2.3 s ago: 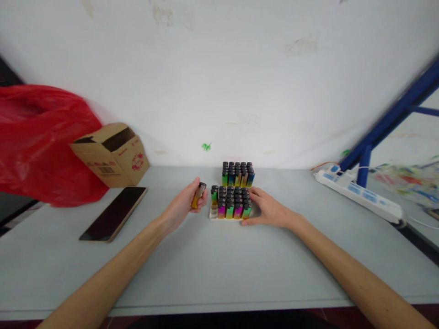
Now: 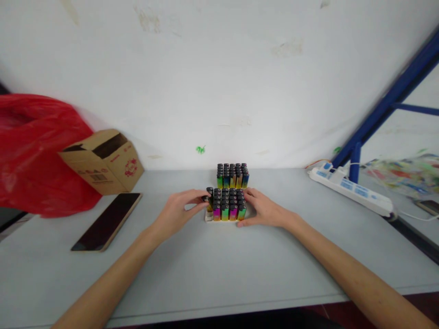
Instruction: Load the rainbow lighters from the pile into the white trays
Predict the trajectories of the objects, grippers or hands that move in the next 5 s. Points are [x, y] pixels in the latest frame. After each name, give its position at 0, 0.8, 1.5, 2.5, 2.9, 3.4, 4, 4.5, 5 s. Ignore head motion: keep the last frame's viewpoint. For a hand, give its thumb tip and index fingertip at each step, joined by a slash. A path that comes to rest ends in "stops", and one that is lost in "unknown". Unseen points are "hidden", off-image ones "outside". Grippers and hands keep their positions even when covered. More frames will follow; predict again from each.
gold rainbow lighter: [209, 203] [209, 204] [220, 194] [216, 214] [221, 212] [220, 216] hidden hidden hidden
white lighter tray: [226, 214] [225, 214] [235, 201] [232, 214] [234, 212] [235, 220] [261, 198] [257, 188] [260, 186]
white lighter tray: [233, 184] [233, 184] [233, 184] [225, 185] [222, 187] [225, 191] [217, 198] [213, 213] [212, 212]
bunch of rainbow lighters: [233, 175] [233, 175] [233, 175] [224, 179] [222, 180] [226, 186] [216, 192] [215, 198] [210, 203]
left hand: [210, 205]/[212, 198] [211, 206]/[209, 189] [221, 210]/[214, 186] [233, 221]/[220, 185] [208, 183]/[203, 174] [239, 175]/[240, 175] [232, 178]/[224, 180] [226, 193]/[218, 180] [219, 190]/[213, 186]
right hand: [238, 229]/[233, 199] [238, 229]/[234, 201] [246, 212]/[248, 186] [243, 226]/[233, 189] [249, 218]/[239, 193] [249, 232]/[239, 196] [269, 207]/[264, 183] [260, 199]/[261, 178] [260, 193]/[268, 188]

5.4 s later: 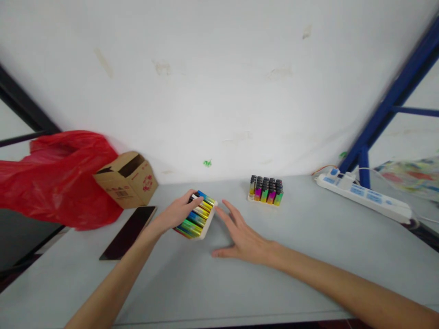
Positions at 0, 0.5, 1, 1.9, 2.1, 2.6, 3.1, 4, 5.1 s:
white lighter tray: [207, 220] [202, 220] [198, 220] [199, 222] [199, 222] [198, 222] [202, 220] stops
bunch of rainbow lighters: [196, 216] [187, 220] [184, 223] [184, 224] [185, 225] [183, 223] [186, 223] [183, 224] [175, 233]
left hand: [204, 197]/[202, 198] [192, 201]/[190, 205] [186, 206]/[185, 213] [194, 203]/[196, 203] [196, 202]/[196, 202] [179, 203]/[183, 206] [179, 204]/[183, 211] [178, 204]/[182, 204] [189, 211]/[194, 204]
right hand: [212, 263]/[214, 207] [187, 248]/[192, 205] [187, 247]/[188, 207] [187, 249]/[195, 201] [187, 249]/[195, 201] [187, 250]/[195, 200] [190, 246]/[198, 202] stops

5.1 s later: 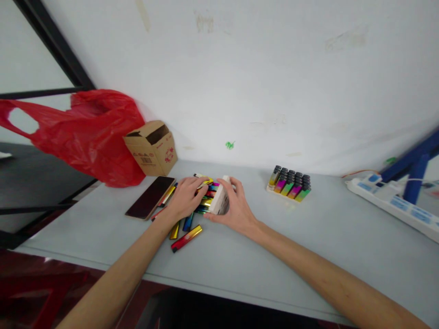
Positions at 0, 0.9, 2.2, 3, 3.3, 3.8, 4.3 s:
white lighter tray: [287, 190] [287, 190] [287, 190] [287, 190] [287, 190] [287, 190] [276, 196]
white lighter tray: [219, 197] [218, 198] [229, 193] [297, 206] [326, 227] [327, 209] [327, 209]
bunch of rainbow lighters: [191, 205] [185, 204] [170, 200] [173, 198] [191, 199] stops
left hand: [206, 187]/[210, 182] [214, 195]/[223, 189] [215, 211]/[226, 205] [217, 202]/[226, 196] [217, 202]/[224, 198] [222, 209]/[223, 199] [222, 204]/[225, 198]
right hand: [205, 218]/[217, 181] [203, 220]/[215, 179] [217, 215]/[227, 178] [287, 223]/[301, 194] [315, 236]/[330, 217] [301, 204]/[320, 180] [279, 201]/[277, 177]

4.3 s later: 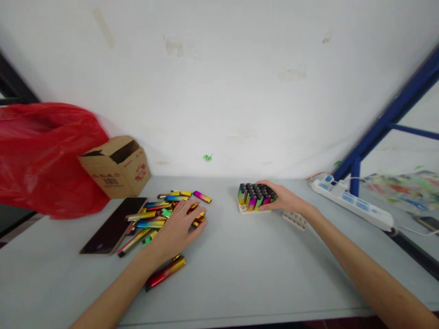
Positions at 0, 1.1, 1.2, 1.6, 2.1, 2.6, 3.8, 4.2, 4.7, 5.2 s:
white lighter tray: [256, 205] [223, 216] [218, 218] [210, 216] [207, 214] [207, 215] [208, 216] stops
bunch of rainbow lighters: [163, 219] [163, 219] [163, 219] [163, 219] [163, 219] [163, 219] [171, 232] [171, 231] [172, 229] [177, 229]
left hand: [204, 221]/[206, 214] [219, 189]/[216, 193] [212, 188]/[210, 194] [200, 193]/[193, 195] [208, 199]/[211, 198] [198, 194]/[199, 194] [176, 202]/[175, 199] [178, 201]/[180, 201] [164, 212]/[164, 206] [174, 210]/[174, 202]
right hand: [259, 210]/[255, 186] [219, 240]/[227, 190] [210, 246]/[221, 190] [197, 243]/[207, 190] [197, 242]/[209, 188] [197, 242]/[209, 188] [198, 242]/[211, 189] stops

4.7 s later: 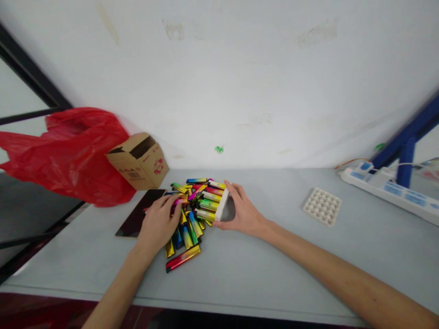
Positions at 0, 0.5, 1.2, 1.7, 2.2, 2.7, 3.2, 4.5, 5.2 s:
left hand: [180, 202]/[181, 197] [189, 201]/[189, 193] [189, 200]/[189, 189] [222, 192]/[227, 185] [215, 188]/[217, 187] [199, 186]/[204, 189] [221, 195]/[226, 188] [213, 191]/[215, 191] [224, 201]/[230, 193]

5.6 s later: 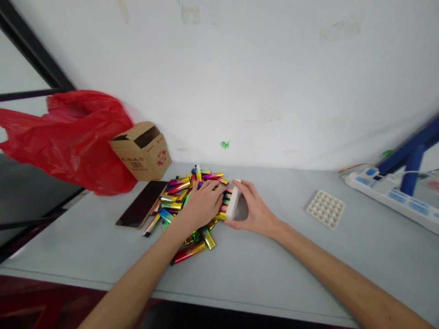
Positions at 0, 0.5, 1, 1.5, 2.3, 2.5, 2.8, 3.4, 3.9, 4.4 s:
white lighter tray: [233, 202] [234, 203] [249, 198] [286, 182] stops
white lighter tray: [326, 209] [326, 209] [326, 209] [326, 209] [326, 209] [328, 207] [312, 211] [277, 208] [265, 208] [268, 205]
bunch of rainbow lighters: [189, 209] [188, 209] [190, 208] [196, 203] stops
gold lighter with silver top: [199, 174] [199, 174] [199, 174] [199, 174] [195, 169] [194, 169] [200, 168] [227, 171] [249, 189] [239, 192]
left hand: [222, 195]/[229, 191] [228, 207]/[235, 192] [229, 197]/[232, 194] [228, 198]/[231, 193] [199, 168]/[197, 166] [198, 171]/[193, 165] [202, 171]/[198, 163] [226, 169]/[224, 165] [248, 180]/[243, 202] [238, 184]/[237, 198]
right hand: [227, 225]/[232, 181] [227, 225]/[232, 183] [244, 221]/[245, 183] [273, 189]/[287, 174] [301, 198]/[307, 182] [319, 217]/[324, 198] [307, 228]/[306, 204] [279, 215]/[270, 195] [259, 227]/[259, 201] [264, 223]/[263, 194]

